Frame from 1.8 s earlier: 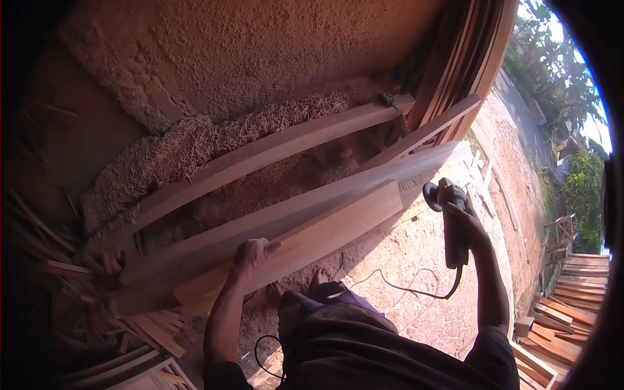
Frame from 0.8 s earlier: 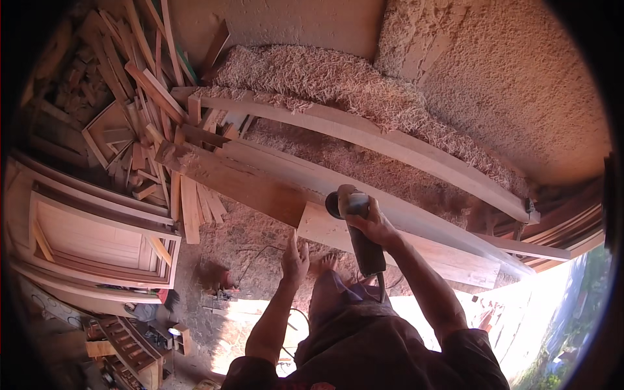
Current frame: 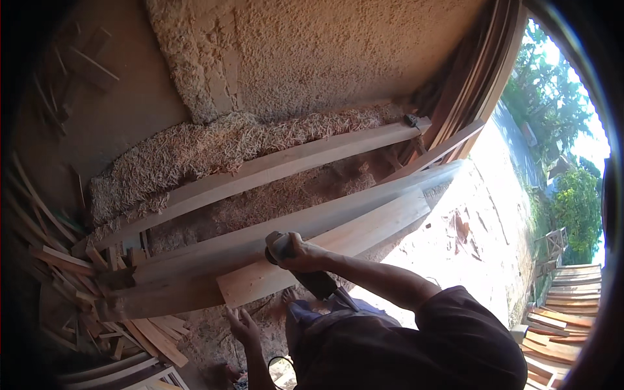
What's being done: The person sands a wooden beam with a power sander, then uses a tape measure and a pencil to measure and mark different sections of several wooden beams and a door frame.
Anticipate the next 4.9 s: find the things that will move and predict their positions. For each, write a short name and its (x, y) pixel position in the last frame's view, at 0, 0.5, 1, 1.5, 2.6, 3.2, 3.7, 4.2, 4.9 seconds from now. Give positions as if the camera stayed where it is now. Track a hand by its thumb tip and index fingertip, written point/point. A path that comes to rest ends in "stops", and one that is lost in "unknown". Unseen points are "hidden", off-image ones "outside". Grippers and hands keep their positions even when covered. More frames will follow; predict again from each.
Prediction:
handheld power sander: (301, 267) (432, 203) (420, 212) (279, 349) (288, 374) (278, 374) (275, 374) (275, 367) (275, 367)
left hand: (242, 311)/(229, 306) (231, 312)/(216, 309) (396, 283)/(383, 256) (346, 333)/(312, 318) (341, 339)/(336, 342) (337, 364)/(335, 365) (331, 367)/(330, 368) (330, 344)/(328, 344) (217, 284)/(208, 282)
right hand: (283, 265)/(292, 236) (418, 194)/(428, 186) (413, 209)/(414, 192) (279, 317)/(262, 292) (300, 356)/(288, 354) (286, 358)/(271, 363) (285, 354)/(272, 359) (315, 334)/(309, 327) (403, 237)/(409, 230)

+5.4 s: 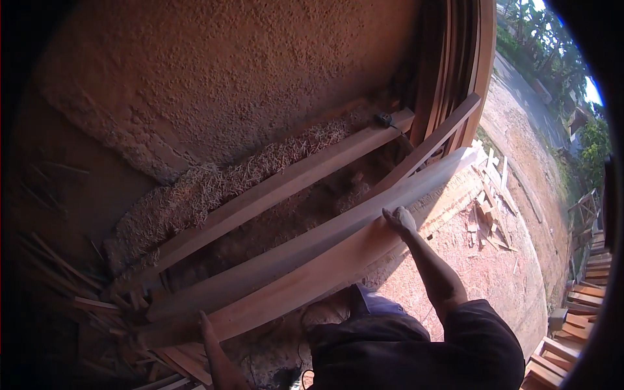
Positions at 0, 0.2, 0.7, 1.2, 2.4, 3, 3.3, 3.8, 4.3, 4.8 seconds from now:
short pale wooden board: (310, 278) (330, 268) (354, 260) (358, 273) (354, 251) (351, 252) (353, 254) (346, 262) stops
green carpenter's pencil: hidden hidden hidden hidden hidden hidden hidden (382, 333) (364, 303) hidden
left hand: (202, 309)/(201, 314) (207, 308)/(206, 313) (226, 309)/(224, 312) (242, 321)/(242, 323) (336, 296)/(319, 271) (336, 297)/(321, 270) (337, 298)/(321, 271) (385, 318)/(389, 311) (358, 280)/(368, 285) (341, 254)/(332, 248)
right hand: (386, 210)/(396, 216) (420, 193)/(422, 204) (455, 202)/(451, 201) (451, 217)/(451, 218) (396, 350)/(393, 344) (395, 326)/(393, 317) (398, 330)/(399, 323) (388, 317)/(390, 313) (361, 309)/(363, 299) (383, 165)/(381, 163)

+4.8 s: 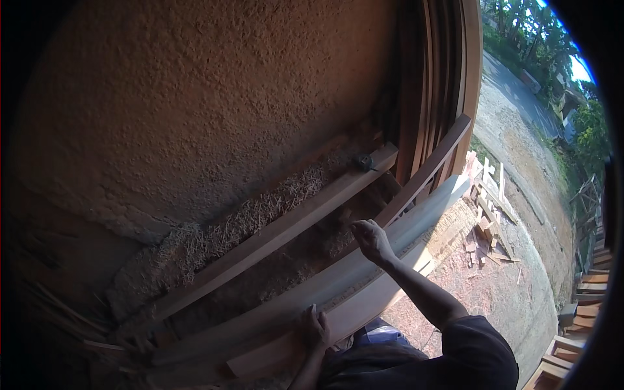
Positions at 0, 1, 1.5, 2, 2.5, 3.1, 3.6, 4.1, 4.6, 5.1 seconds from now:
green tape measure with yellow blade: (364, 162) (303, 322) (310, 352) (302, 361) (289, 353) (240, 365) (231, 369) (227, 374) stops
green carpenter's pencil: hidden hidden hidden (426, 300) (434, 269) (430, 270) (398, 313) (375, 310) (384, 309) (357, 307)
left hand: (322, 313)/(314, 308) (297, 326)/(298, 316) (305, 349)/(306, 340) (301, 359)/(300, 354) (292, 351)/(292, 350) (235, 369)/(237, 368) (236, 366)/(239, 363) (235, 367)/(236, 366) stops
right hand: (358, 229)/(356, 225) (303, 318)/(305, 312) (313, 348)/(312, 341) (418, 273)/(418, 276) (433, 240)/(431, 244) (432, 247)/(433, 249) (391, 296)/(398, 281) (362, 318)/(356, 308) (362, 304)/(361, 300) (338, 318)/(337, 315)

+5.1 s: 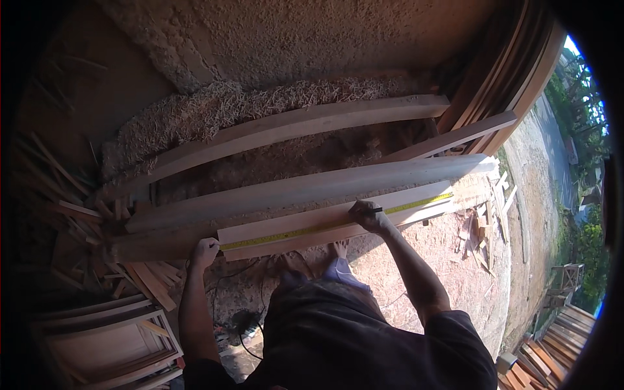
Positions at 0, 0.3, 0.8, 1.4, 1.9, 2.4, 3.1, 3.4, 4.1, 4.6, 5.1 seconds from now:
green tape measure with yellow blade: (212, 249) (212, 249) (212, 248) (211, 249) (221, 262) (273, 285) (219, 368) (192, 363) (141, 376) (139, 383) (138, 381)
green carpenter's pencil: (374, 211) (373, 209) (372, 210) (371, 209) (377, 230) (363, 212) (168, 311) (135, 304) (91, 317) (103, 349) (108, 354)
left hand: (217, 247)/(218, 247) (216, 247)/(218, 247) (217, 246)/(218, 246) (217, 247)/(218, 246) (227, 259)/(228, 259) (275, 283)/(276, 279) (223, 360)/(225, 360) (198, 355)/(203, 354) (143, 371)/(145, 371) (141, 376)/(142, 375) (144, 380)/(146, 379)
right hand: (352, 215)/(351, 213) (352, 216)/(352, 214) (350, 218)/(351, 215) (351, 217)/(351, 215) (360, 229)/(353, 240) (345, 219)/(343, 223) (177, 321)/(183, 322) (140, 313)/(144, 314) (96, 323)/(98, 323) (107, 353)/(109, 352) (112, 359)/(115, 359)

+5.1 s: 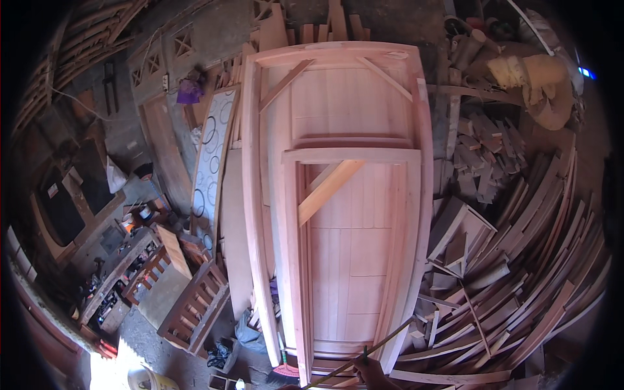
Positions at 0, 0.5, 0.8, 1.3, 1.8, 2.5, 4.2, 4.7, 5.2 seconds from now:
green tape measure with yellow blade: (300, 387) (321, 381) (315, 383) outside outside (265, 389) (154, 275) (178, 218) (196, 186)
green carpenter's pencil: (365, 353) (375, 348) (369, 350) (343, 354) (334, 361) (328, 348) (277, 338) (288, 337) (291, 341)
left hand: (297, 388)/outside (304, 388)/(308, 387) (303, 389)/(303, 385) (281, 389)/(280, 389) (272, 388)/(272, 388) (272, 382)/(270, 382) (158, 267)/(159, 269) (185, 210)/(185, 213) (204, 180)/(204, 183)
right hand: (355, 360)/(353, 366) (364, 357)/(363, 363) (360, 358)/(360, 366) (334, 360)/(332, 364) (324, 366)/(324, 372) (320, 355)/(320, 361) (267, 340)/(265, 346) (277, 335)/(276, 338) (280, 340)/(278, 338)

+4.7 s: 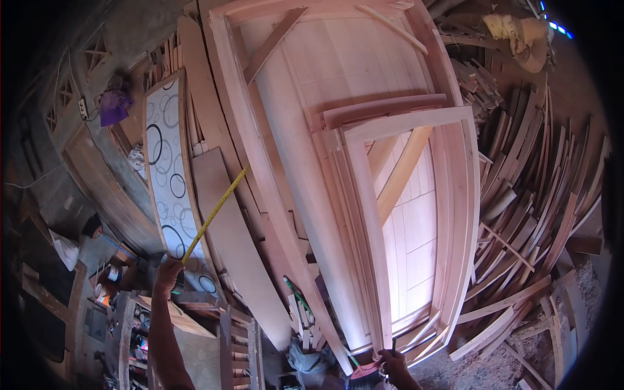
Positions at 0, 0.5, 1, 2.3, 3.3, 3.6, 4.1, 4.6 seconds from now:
green tape measure with yellow blade: (176, 280) (178, 223) (180, 207) (219, 156) (221, 143) (216, 145) (216, 139) (216, 136)
green carpenter's pencil: (393, 346) (386, 347) (376, 345) (312, 104) (341, 88) (327, 96) (369, 80) (371, 80)
left hand: (180, 266)/(182, 269) (186, 209)/(186, 213) (189, 193)/(190, 197) (232, 141)/(231, 147) (232, 130)/(233, 131) (233, 132)/(233, 126) (219, 134)/(222, 134) (227, 128)/(228, 125)
right hand: (382, 352)/(379, 354) (375, 352)/(370, 351) (364, 354)/(363, 352) (326, 107)/(326, 107) (351, 92)/(341, 86) (342, 96)/(335, 94) (374, 83)/(371, 81) (377, 83)/(373, 82)

